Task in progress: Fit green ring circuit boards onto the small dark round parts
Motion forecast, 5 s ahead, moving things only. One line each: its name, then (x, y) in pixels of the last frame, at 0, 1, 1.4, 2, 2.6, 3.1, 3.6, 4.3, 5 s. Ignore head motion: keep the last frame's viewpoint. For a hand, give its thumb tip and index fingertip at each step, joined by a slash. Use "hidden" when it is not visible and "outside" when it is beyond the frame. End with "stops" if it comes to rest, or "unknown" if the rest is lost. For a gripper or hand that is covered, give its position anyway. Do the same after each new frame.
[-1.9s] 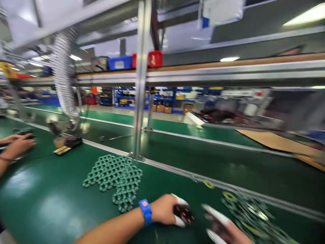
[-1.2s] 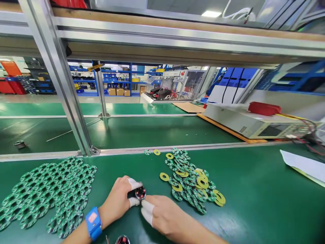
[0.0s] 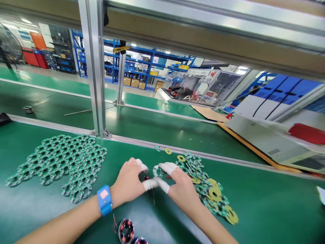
dark round wound stator: (144, 177) (140, 179) (141, 179) (145, 181) (160, 180) (161, 180) (129, 127) (135, 127) (135, 127)
green ring circuit board: (159, 171) (143, 176) (145, 177) (148, 179) (161, 178) (164, 178) (130, 125) (136, 125) (136, 125)
dark round wound stator: (141, 241) (141, 241) (141, 241) (141, 241) (154, 227) (164, 217) (155, 198) (146, 179) (144, 178)
left hand: (155, 183)/(148, 180) (153, 189)/(142, 183) (154, 189)/(142, 183) (153, 188)/(143, 183) (145, 189)/(145, 194) (149, 192)/(153, 179) (131, 127)/(129, 128) (145, 189)/(156, 172) (138, 181)/(151, 168)
right hand: (158, 176)/(156, 168) (150, 186)/(148, 178) (149, 187)/(147, 179) (147, 187)/(144, 179) (152, 188)/(146, 175) (165, 215)/(156, 225) unknown

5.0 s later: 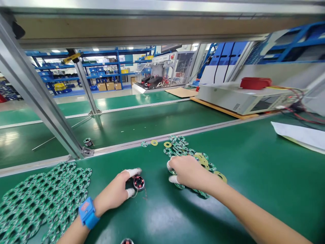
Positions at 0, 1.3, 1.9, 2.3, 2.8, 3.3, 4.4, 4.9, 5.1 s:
dark round wound stator: (138, 182) (138, 184) (137, 183) (136, 182) (134, 181) (135, 184) (133, 184) (116, 137) (106, 137)
green ring circuit board: (171, 169) (139, 175) (133, 179) (132, 178) (131, 177) (133, 183) (129, 183) (115, 135) (105, 135)
dark round wound stator: hidden hidden hidden hidden hidden hidden outside (138, 227) (140, 212)
left hand: (131, 189)/(140, 170) (142, 172)/(138, 183) (146, 187)/(135, 184) (145, 186)/(135, 184) (146, 186)/(135, 184) (145, 185)/(135, 183) (140, 190)/(140, 195) (125, 144)/(124, 141) (115, 138)/(109, 132)
right hand: (173, 174)/(173, 173) (144, 184)/(140, 169) (143, 188)/(137, 176) (142, 186)/(137, 176) (142, 187)/(138, 178) (141, 186)/(136, 178) (147, 183)/(137, 173) unknown

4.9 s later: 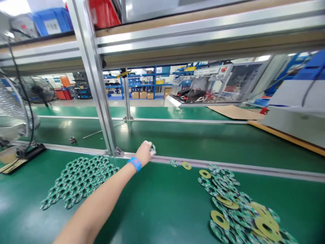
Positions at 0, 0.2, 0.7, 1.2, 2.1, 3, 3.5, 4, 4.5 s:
dark round wound stator: (152, 149) (141, 146) (67, 143) stops
green ring circuit board: (152, 147) (141, 144) (67, 142) stops
dark round wound stator: outside (162, 239) (169, 210) (162, 207) (167, 209) (164, 203) (165, 209) stops
green ring circuit board: hidden hidden hidden hidden (197, 186) (179, 192) (168, 206) stops
left hand: (154, 157)/(154, 154) (145, 147)/(140, 141) (158, 214)/(168, 193) (169, 221)/(172, 209) (161, 217)/(169, 200) (175, 212)/(168, 203) (175, 218)/(163, 209) stops

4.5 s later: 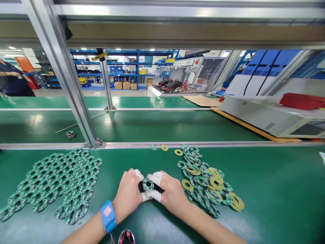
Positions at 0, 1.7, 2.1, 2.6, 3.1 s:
right hand: (146, 186)/(146, 179) (151, 187)/(147, 177) (149, 189)/(144, 177) (151, 192)/(145, 185) (151, 192)/(145, 185)

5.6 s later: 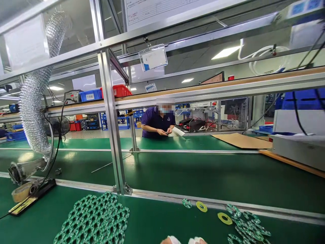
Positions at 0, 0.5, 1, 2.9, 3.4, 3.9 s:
green ring circuit board: hidden outside (187, 243) hidden hidden outside

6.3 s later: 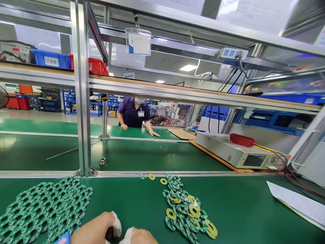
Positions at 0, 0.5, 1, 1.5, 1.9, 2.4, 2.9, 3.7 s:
green ring circuit board: hidden hidden hidden hidden hidden hidden (151, 188) (132, 206)
left hand: outside/(117, 240) (128, 241)/(132, 202) (132, 235)/(135, 219) (131, 232)/(134, 218) (131, 234)/(133, 219) (127, 232)/(132, 209) (123, 211)/(129, 198) (129, 205)/(127, 215)
right hand: outside (138, 239)/(129, 208) (138, 223)/(132, 227) outside (146, 199)/(142, 199) (163, 181)/(161, 178) (152, 191)/(150, 191) (132, 211)/(130, 201)

